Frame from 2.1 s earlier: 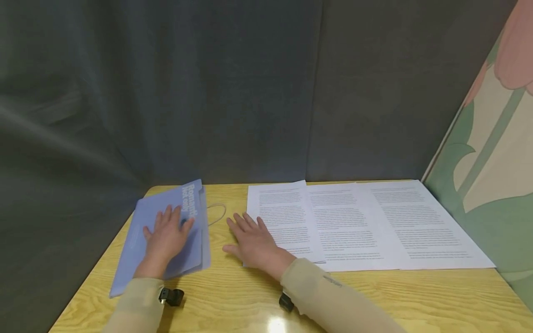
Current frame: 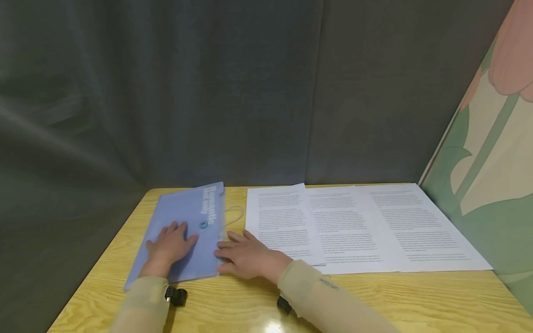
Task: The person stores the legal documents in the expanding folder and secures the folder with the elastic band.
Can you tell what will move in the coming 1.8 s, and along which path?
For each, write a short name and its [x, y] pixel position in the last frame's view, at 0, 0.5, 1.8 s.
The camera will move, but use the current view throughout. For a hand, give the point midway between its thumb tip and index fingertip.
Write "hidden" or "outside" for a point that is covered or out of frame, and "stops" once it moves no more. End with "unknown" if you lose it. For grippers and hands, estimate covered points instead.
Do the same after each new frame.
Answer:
blue expanding folder: hidden [192, 233] [220, 229]

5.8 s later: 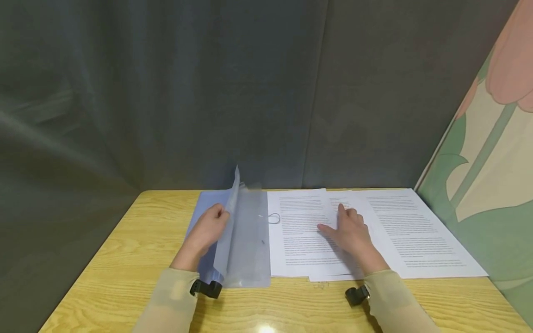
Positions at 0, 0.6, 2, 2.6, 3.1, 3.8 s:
printed white document: [303, 229] [303, 229] [306, 228] [309, 224] [312, 218] [311, 212]
right hand: [337, 216] [337, 222] [338, 219] [336, 200] [343, 193] [345, 188]

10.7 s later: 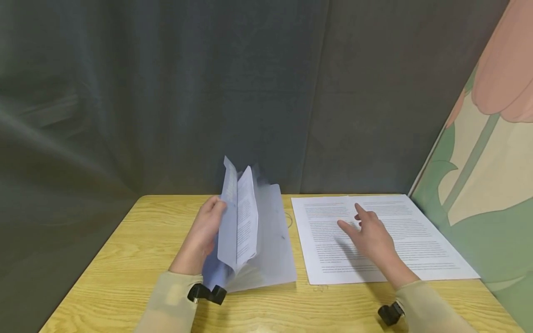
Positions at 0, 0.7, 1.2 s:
right hand: [354, 215] [372, 227] [369, 234]

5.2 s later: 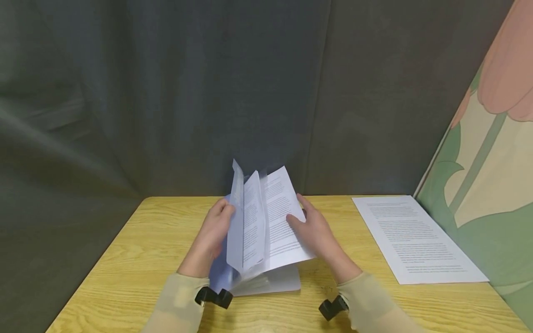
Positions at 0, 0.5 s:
right hand: [301, 205] [289, 209]

